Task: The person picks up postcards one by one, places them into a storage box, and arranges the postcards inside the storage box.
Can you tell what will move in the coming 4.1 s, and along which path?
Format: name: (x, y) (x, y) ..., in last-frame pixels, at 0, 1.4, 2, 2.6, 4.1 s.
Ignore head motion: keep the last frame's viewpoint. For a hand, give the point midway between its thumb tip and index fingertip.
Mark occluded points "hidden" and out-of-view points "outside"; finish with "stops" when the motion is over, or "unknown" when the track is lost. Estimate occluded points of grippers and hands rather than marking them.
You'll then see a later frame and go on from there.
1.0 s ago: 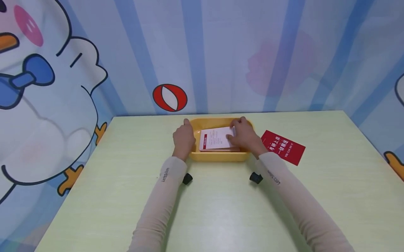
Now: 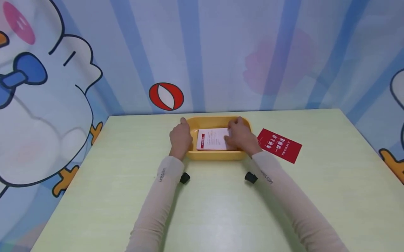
right hand: (224, 134) (224, 132) (225, 132) (225, 131) (232, 121)

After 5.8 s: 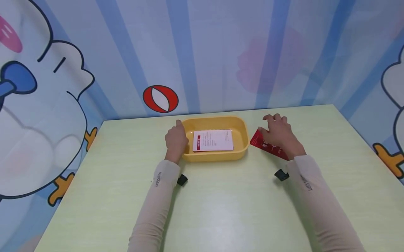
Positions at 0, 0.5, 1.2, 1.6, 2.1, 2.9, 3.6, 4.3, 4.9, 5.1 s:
red postcard with white lettering: (270, 146) (270, 146) (270, 146) (272, 144) (272, 144) (271, 143) (271, 142) (270, 139) (270, 130) (271, 125)
right hand: (257, 124) (264, 129) (268, 136) (270, 138) (270, 141) (269, 142) (269, 139) (277, 133) (281, 125) (282, 121)

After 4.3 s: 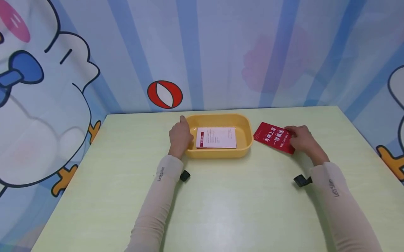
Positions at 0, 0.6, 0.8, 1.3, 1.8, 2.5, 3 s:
red postcard with white lettering: (275, 137) (276, 129) (277, 123) (272, 120) (270, 120) (261, 120) (253, 120)
right hand: (281, 133) (284, 124) (286, 120) (284, 117) (280, 114) (273, 113) (265, 113)

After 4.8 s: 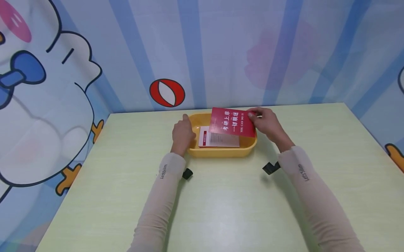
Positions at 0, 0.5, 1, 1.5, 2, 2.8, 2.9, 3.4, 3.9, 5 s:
red postcard with white lettering: (232, 122) (227, 123) (222, 126) (220, 128) (220, 131) (219, 133) stops
right hand: (244, 114) (240, 115) (236, 117) (233, 118) (232, 120) (228, 124) (228, 125) (228, 130) stops

